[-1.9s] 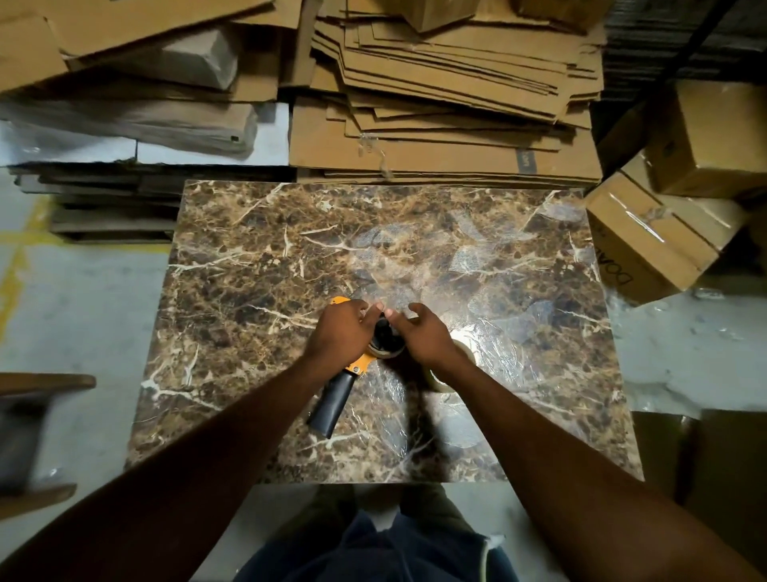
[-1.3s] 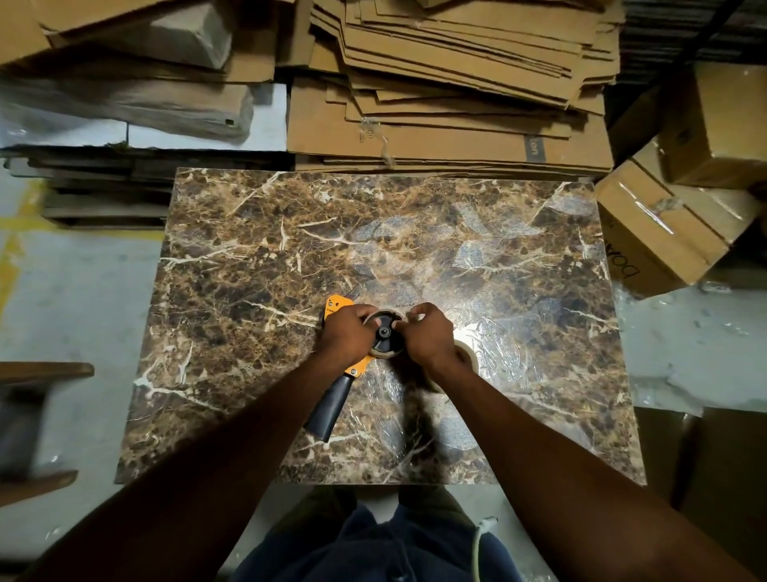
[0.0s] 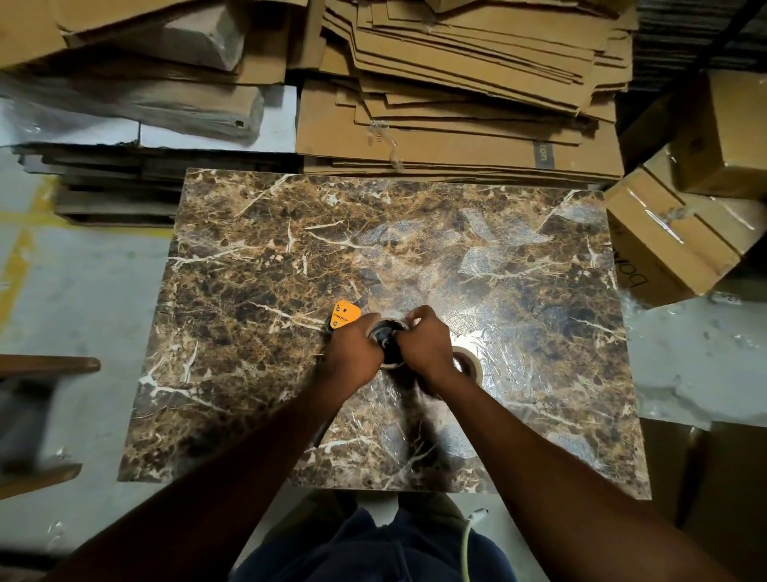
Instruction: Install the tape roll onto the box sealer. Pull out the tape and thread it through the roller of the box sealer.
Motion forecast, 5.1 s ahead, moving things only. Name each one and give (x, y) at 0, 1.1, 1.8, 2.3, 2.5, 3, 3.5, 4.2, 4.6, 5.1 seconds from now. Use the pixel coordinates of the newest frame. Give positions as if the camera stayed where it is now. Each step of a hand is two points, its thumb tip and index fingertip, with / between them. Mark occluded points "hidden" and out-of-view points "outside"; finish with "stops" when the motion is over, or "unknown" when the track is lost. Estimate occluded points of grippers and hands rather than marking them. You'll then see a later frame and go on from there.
orange tape dispenser with black handle: (351, 354) (353, 378) (345, 379) (345, 383) (344, 386) (345, 375) stops
empty brown cardboard tape core: (388, 343) (391, 357) (387, 362) (385, 364) (386, 355) (417, 328) (446, 314) stops
roll of clear packing tape: (457, 371) (457, 371) (457, 371) (457, 371) (457, 371) (457, 371) (457, 371) (452, 376) (442, 368) (385, 369)
left hand: (374, 344)/(376, 316) (387, 341)/(367, 321) (383, 358)/(356, 359) (385, 356)/(362, 342) (383, 347)/(378, 288) (418, 311)/(405, 240) (447, 297)/(431, 251) (440, 401)/(448, 338) (431, 397)/(435, 327) (376, 400)/(371, 328)
right hand: (400, 335)/(409, 323) (404, 340)/(403, 320) (391, 362)/(399, 337) (395, 357)/(401, 327) (394, 346)/(415, 289) (417, 321)/(460, 257) (443, 317)/(483, 265) (452, 410)/(474, 344) (438, 399)/(460, 336) (385, 400)/(398, 335)

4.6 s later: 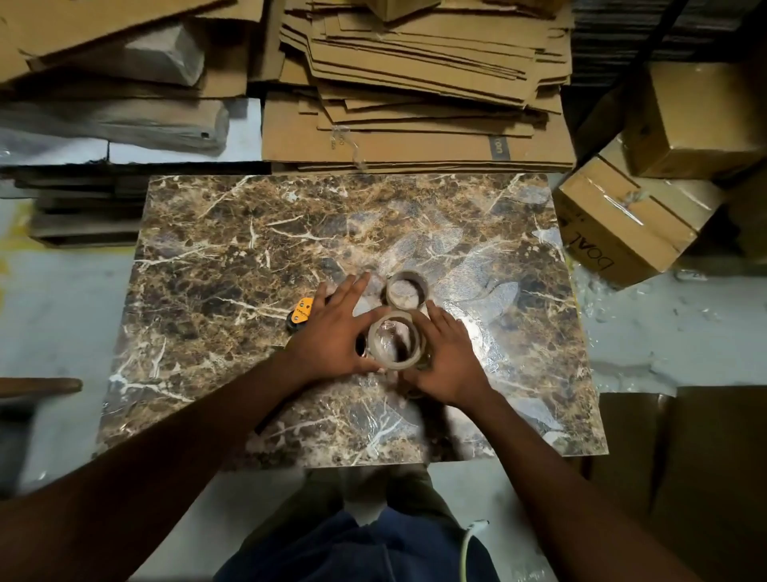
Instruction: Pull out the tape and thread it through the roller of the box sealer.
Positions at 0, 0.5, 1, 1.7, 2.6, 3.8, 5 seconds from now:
roll of clear packing tape: (395, 340) (341, 345) stops
left hand: (386, 367)/(388, 303) (334, 374)/(328, 308) (332, 373)/(329, 309) (336, 368)/(332, 310) (283, 342)/(262, 303) (324, 373)/(323, 371) (285, 347)/(282, 347)
right hand: (392, 368)/(412, 310) (342, 373)/(355, 314) (337, 372)/(354, 310) (348, 373)/(353, 314) (334, 385)/(367, 319) (337, 379)/(343, 314) (338, 378)/(355, 323)

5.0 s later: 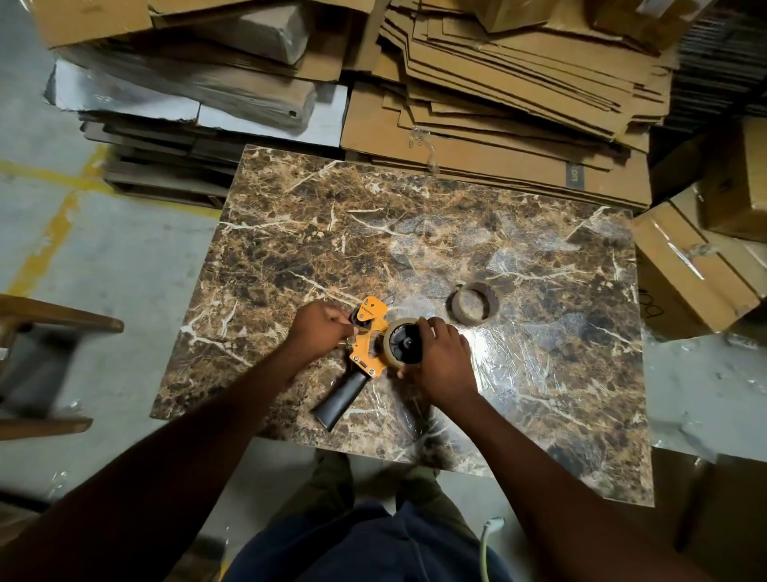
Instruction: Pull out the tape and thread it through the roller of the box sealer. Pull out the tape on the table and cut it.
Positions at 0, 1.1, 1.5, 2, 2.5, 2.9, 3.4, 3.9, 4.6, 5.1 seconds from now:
orange tape dispenser with black handle: (367, 354) (367, 361) (363, 359) (362, 358) (357, 358) (359, 356) (360, 352) (367, 361) (404, 332) (396, 279)
roll of clear packing tape: (407, 343) (408, 344) (409, 341) (410, 341) (409, 345) (409, 345) (410, 341) (408, 343) (432, 291) (400, 245)
left hand: (351, 333)/(348, 332) (334, 333)/(337, 334) (334, 329)/(339, 328) (337, 331)/(338, 329) (335, 324)/(332, 326) (336, 322)/(336, 322) (342, 319)/(347, 315) (352, 310)/(346, 321) (369, 292)/(378, 296) (370, 241)/(379, 239)
right hand: (399, 373)/(423, 323) (375, 365)/(372, 316) (346, 369)/(370, 318) (346, 363)/(370, 321) (343, 359)/(370, 327) (348, 350)/(370, 328) (350, 351)/(378, 329) (333, 384)/(337, 394) (389, 349)/(397, 361) (403, 295)/(417, 305)

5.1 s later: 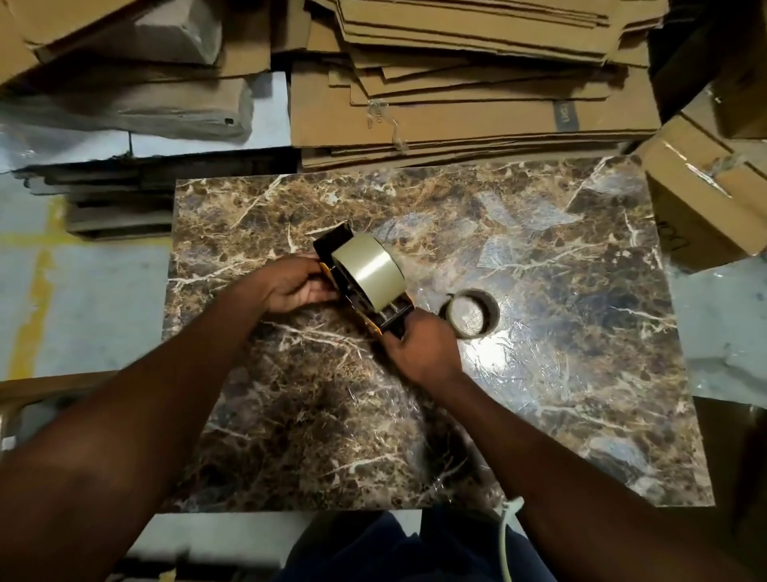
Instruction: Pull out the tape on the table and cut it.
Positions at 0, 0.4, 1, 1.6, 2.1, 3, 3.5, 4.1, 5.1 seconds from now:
orange tape dispenser with black handle: (373, 311) (369, 305) (379, 310) (384, 311) (384, 312) (429, 372) (431, 377) (417, 360) (452, 417)
roll of clear packing tape: (368, 272) (370, 265) (375, 273) (369, 281) (368, 281) (414, 344) (416, 348) (398, 327) (434, 382)
left hand: (335, 270)/(346, 265) (334, 278)/(347, 275) (329, 275)/(338, 276) (329, 268)/(347, 254) (336, 276)/(331, 274) (361, 280)/(346, 255) (393, 304)/(350, 258) (367, 297)/(351, 257) (379, 301)/(351, 258)
right hand: (384, 329)/(403, 337) (380, 325)/(398, 333) (388, 327)/(407, 335) (387, 333)/(408, 341) (387, 334)/(411, 340) (432, 401)/(451, 404) (435, 404)/(456, 414) (442, 391)/(447, 384) (479, 464)/(477, 462)

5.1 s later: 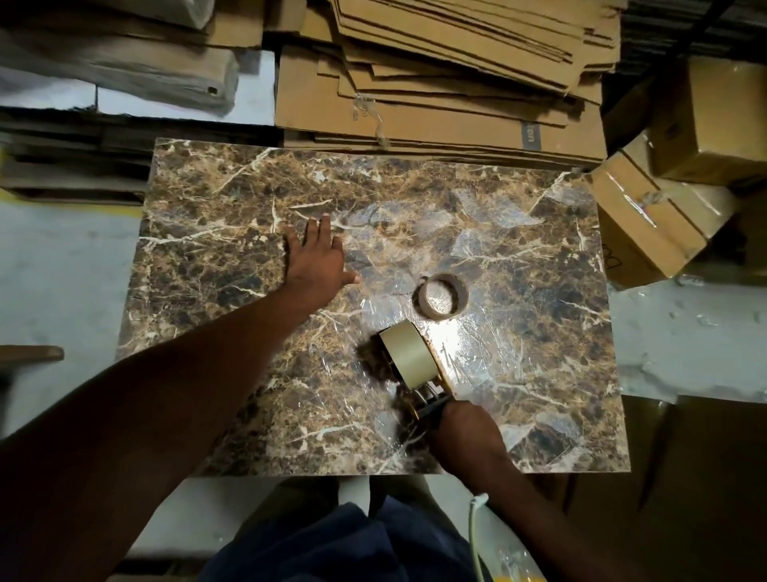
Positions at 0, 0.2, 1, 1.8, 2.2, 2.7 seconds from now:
orange tape dispenser with black handle: (421, 386) (432, 404) (448, 415) (377, 317) (364, 338) (366, 340)
roll of clear packing tape: (406, 354) (418, 371) (454, 369) (386, 268) (370, 294) (370, 294)
left hand: (358, 277)/(334, 235) (359, 276)/(334, 232) (385, 298)/(375, 272) (350, 287)/(341, 250) (337, 317)/(325, 285) (345, 299)/(326, 243)
right hand: (443, 427)/(440, 427) (448, 442)/(447, 446) (460, 462)/(473, 477) (387, 347)/(410, 355) (377, 366)/(396, 364) (373, 357)/(399, 335)

